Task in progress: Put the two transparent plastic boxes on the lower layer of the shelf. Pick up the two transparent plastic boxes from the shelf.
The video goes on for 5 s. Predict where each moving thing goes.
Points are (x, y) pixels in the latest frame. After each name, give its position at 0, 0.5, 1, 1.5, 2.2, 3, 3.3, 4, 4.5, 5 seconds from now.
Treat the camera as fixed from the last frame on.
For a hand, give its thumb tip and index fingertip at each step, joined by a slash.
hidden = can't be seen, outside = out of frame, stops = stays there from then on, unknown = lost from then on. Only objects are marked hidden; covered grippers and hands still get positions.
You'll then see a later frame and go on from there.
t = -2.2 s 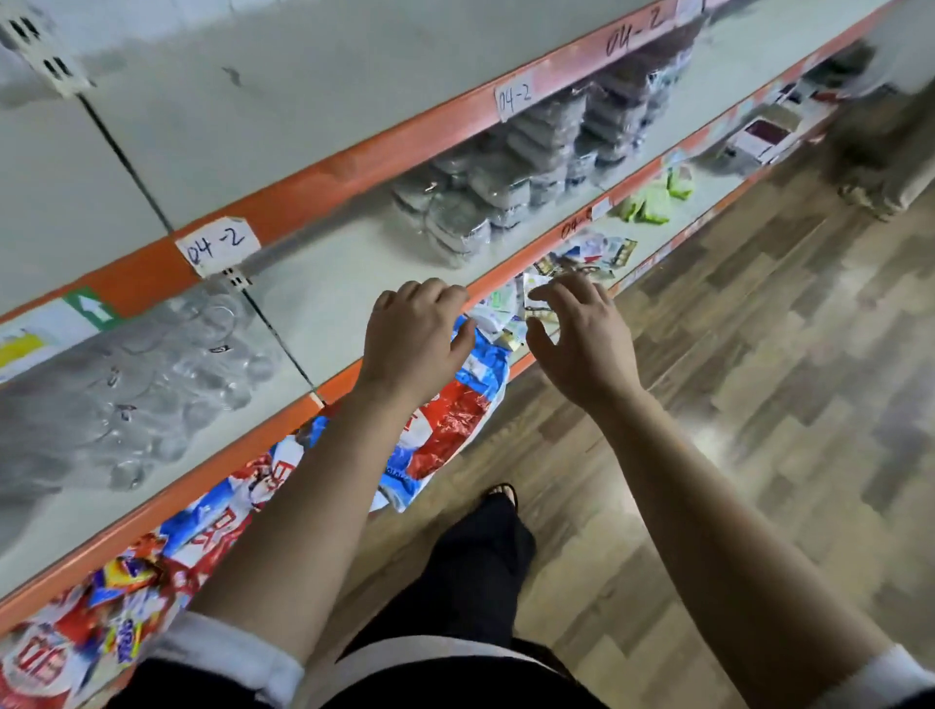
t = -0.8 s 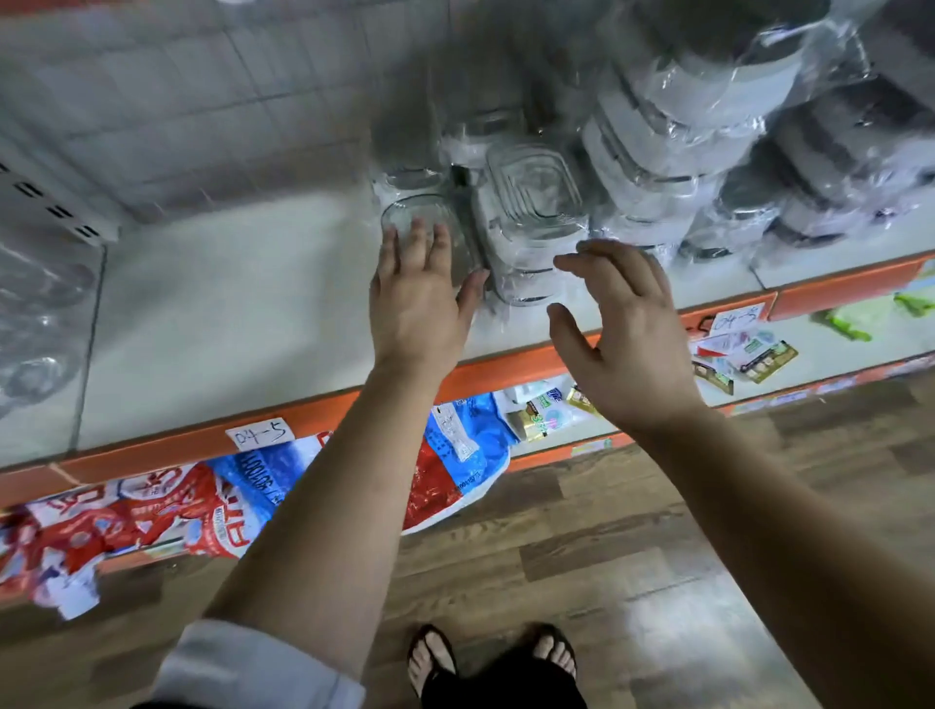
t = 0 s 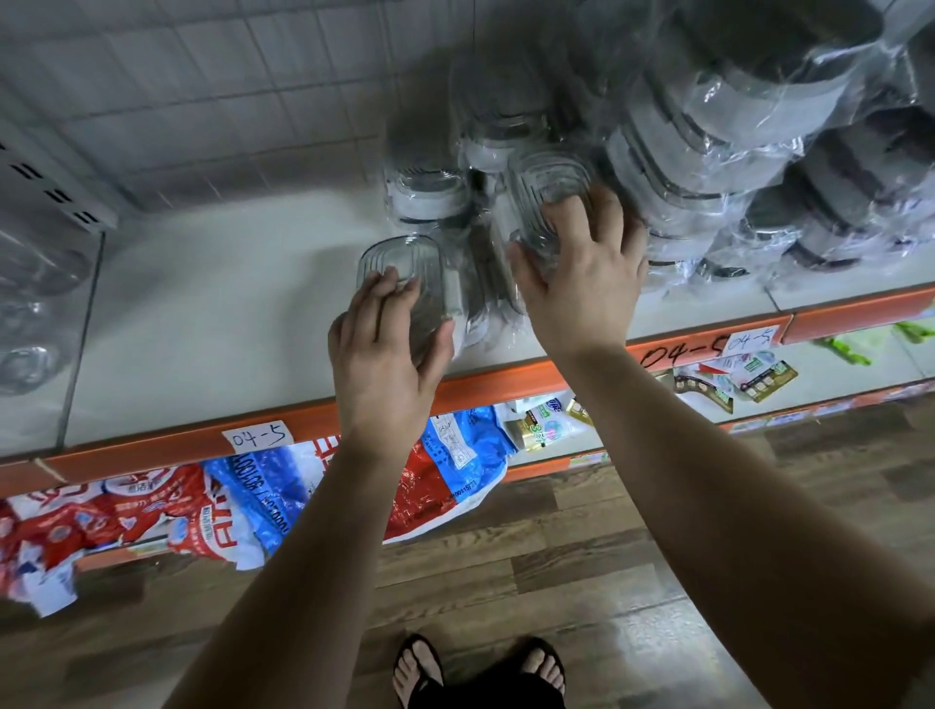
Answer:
transparent plastic box with gray lid: (411, 289) (383, 333) (65, 551) hidden hidden hidden hidden hidden hidden hidden
transparent plastic box with gray lid: (557, 205) (550, 272) (487, 359) hidden hidden hidden hidden hidden hidden hidden
left hand: (439, 317)/(407, 290) (429, 369)/(386, 335) outside/(68, 567) unknown
right hand: (519, 244)/(552, 225) (528, 327)/(559, 289) (440, 535)/(511, 391) unknown

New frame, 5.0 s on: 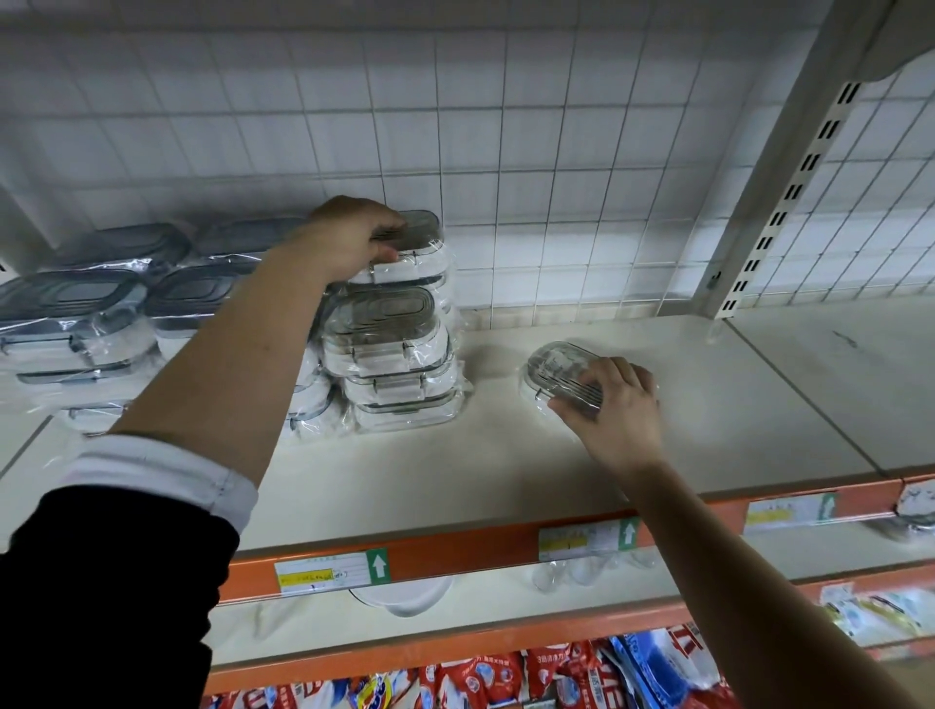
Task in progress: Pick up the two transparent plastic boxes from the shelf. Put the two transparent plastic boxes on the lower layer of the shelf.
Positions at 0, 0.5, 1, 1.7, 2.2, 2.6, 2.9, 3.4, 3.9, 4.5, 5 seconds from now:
transparent plastic box with gray lid: (567, 380) (569, 364) (383, 292) (375, 292) (367, 295) stops
left hand: (396, 255)/(400, 217) (377, 281)/(372, 270) (351, 435)/(348, 449) (360, 441)/(357, 449) (546, 457)/(540, 452) outside outside outside outside outside/(897, 486) outside/(896, 508)
right hand: (553, 405)/(583, 384) (551, 380)/(589, 364) (376, 333)/(395, 286) (369, 303)/(387, 271) (639, 400)/(632, 385) outside outside outside outside outside outside

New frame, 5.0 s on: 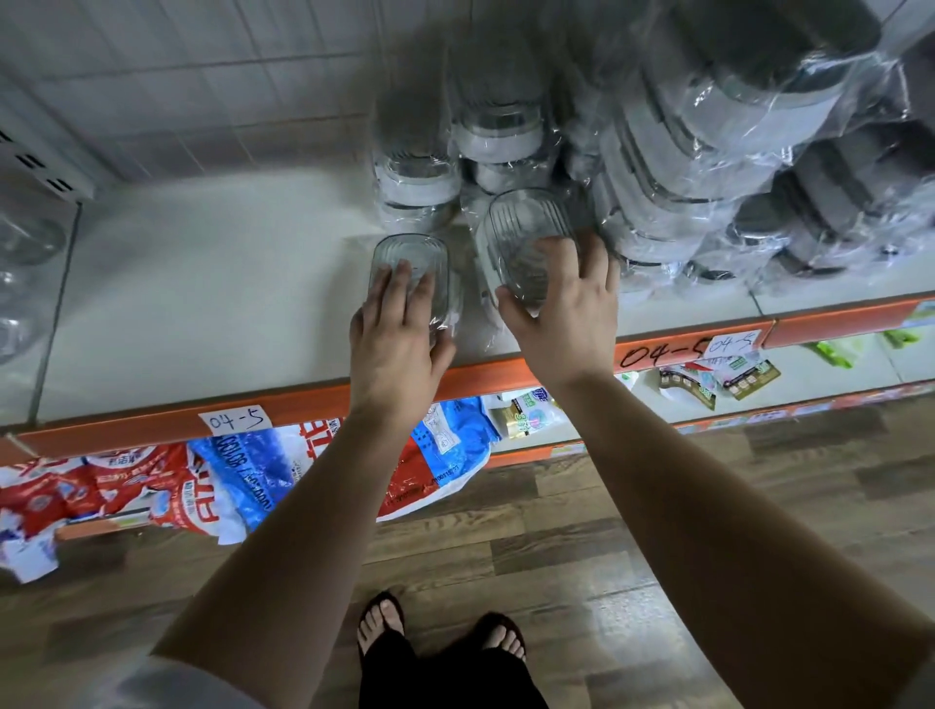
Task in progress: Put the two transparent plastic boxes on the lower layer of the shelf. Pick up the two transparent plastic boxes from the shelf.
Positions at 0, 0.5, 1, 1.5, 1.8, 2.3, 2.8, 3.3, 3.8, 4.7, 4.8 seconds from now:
transparent plastic box with gray lid: (413, 281) (379, 346) outside hidden hidden hidden hidden outside outside outside outside
transparent plastic box with gray lid: (526, 246) (570, 290) hidden hidden hidden hidden hidden hidden hidden hidden hidden
left hand: (445, 327)/(423, 286) (422, 432)/(380, 343) unknown
right hand: (504, 285)/(544, 259) (541, 374)/(585, 314) unknown

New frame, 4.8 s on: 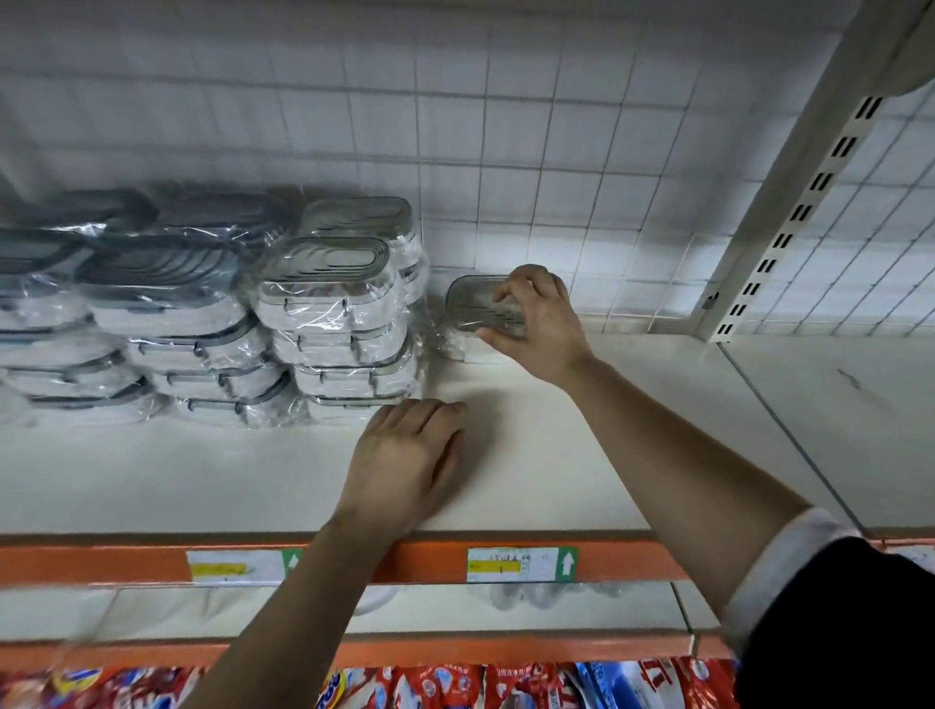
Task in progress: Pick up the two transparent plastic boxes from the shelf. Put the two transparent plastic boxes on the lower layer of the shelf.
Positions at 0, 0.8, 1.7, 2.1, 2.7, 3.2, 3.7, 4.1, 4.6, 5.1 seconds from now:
transparent plastic box with gray lid: hidden hidden hidden (859, 485) (859, 485) (859, 485) (862, 472) (870, 489) outside outside
left hand: (450, 433)/(455, 415) (454, 431)/(457, 419) outside outside outside outside/(925, 553) (889, 504)/(857, 477) (881, 506)/(857, 496) outside outside
right hand: (480, 334)/(497, 306) (480, 314)/(491, 296) outside outside outside outside outside outside outside outside

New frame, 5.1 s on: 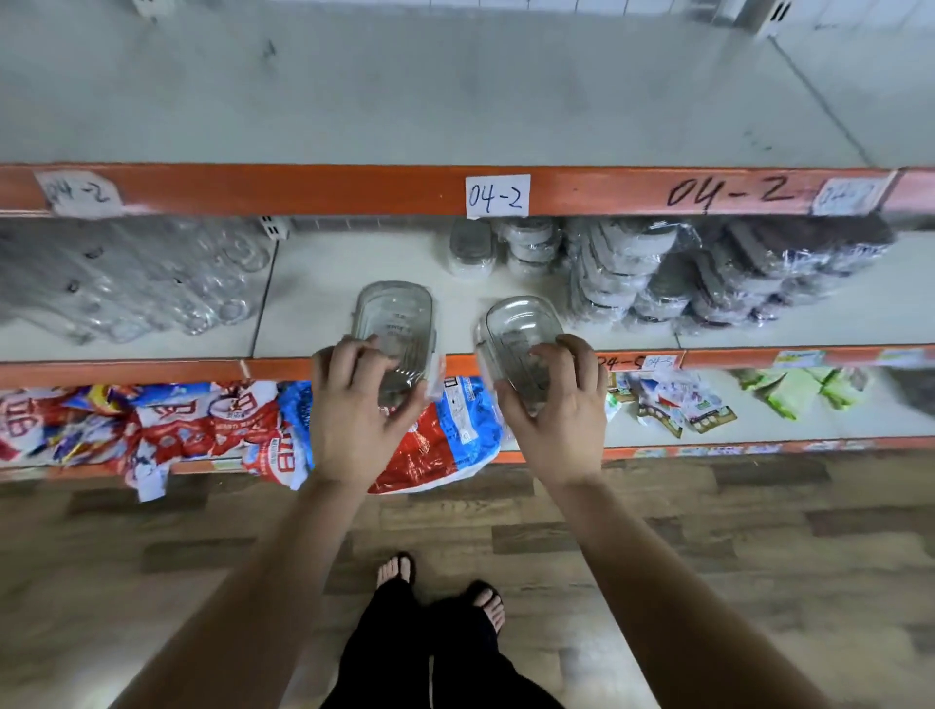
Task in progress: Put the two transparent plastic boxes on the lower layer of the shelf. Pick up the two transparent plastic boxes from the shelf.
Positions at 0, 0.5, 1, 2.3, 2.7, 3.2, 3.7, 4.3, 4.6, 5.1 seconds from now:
transparent plastic box with gray lid: (394, 335) (141, 246) outside outside outside outside outside outside outside hidden
transparent plastic box with gray lid: (523, 345) (356, 214) (83, 117) outside outside outside outside outside outside hidden
left hand: (420, 377)/(387, 366) (183, 309)/(136, 292) outside outside outside outside outside outside outside (97, 347)/(138, 329)
right hand: (506, 380)/(534, 355) (347, 275)/(390, 226) (42, 111)/(125, 115) outside outside outside outside outside outside (237, 369)/(274, 329)

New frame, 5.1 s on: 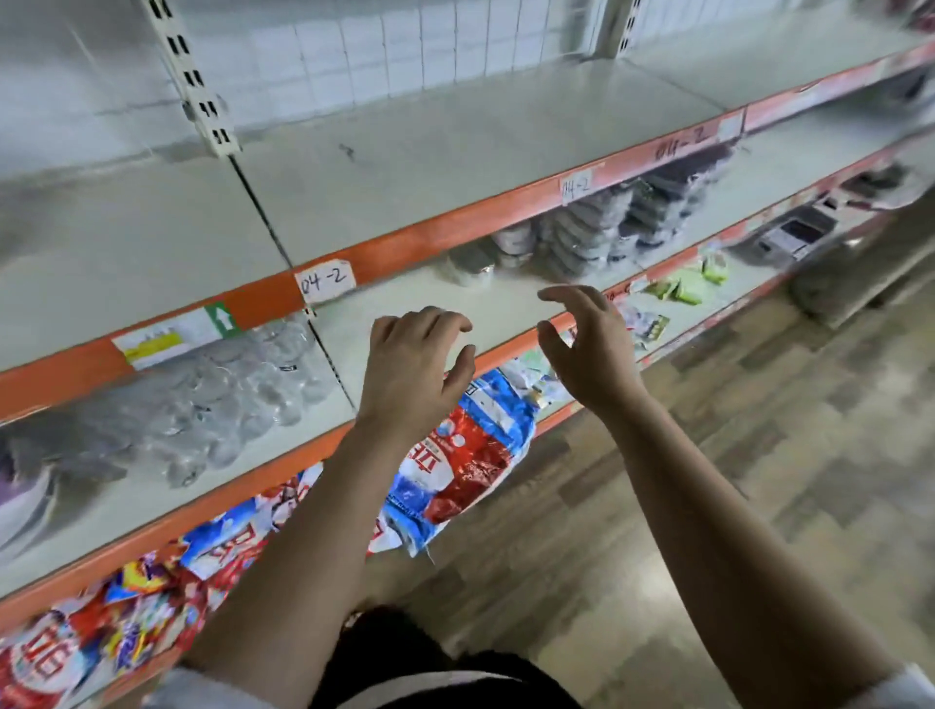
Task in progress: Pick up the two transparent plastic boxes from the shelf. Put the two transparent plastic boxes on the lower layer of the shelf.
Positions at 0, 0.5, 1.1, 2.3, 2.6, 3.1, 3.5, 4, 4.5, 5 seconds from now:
transparent plastic box with gray lid: (470, 263) (470, 263) (470, 263) (474, 296) (481, 302) (499, 311) (504, 333) (477, 367) (304, 294) (182, 250)
transparent plastic box with gray lid: (513, 234) (513, 234) (513, 234) (511, 221) (511, 219) (539, 258) (558, 273) (564, 275) (457, 217) (356, 186)
left hand: (467, 345)/(463, 334) (538, 322)/(527, 321) (542, 309)/(526, 302) (497, 305)/(482, 305) (504, 312)/(487, 312) (525, 318)/(504, 324) (534, 341)/(508, 347) (520, 383)/(474, 376) (349, 315)/(291, 299) (183, 256)/(148, 247)
right hand: (544, 326)/(541, 298) (585, 301)/(584, 279) (585, 299)/(580, 280) (502, 239)/(514, 215) (508, 236)/(519, 217) (539, 283)/(542, 263) (562, 301)/(562, 278) (568, 319)/(570, 280) (470, 244)/(459, 211) (374, 198)/(371, 188)

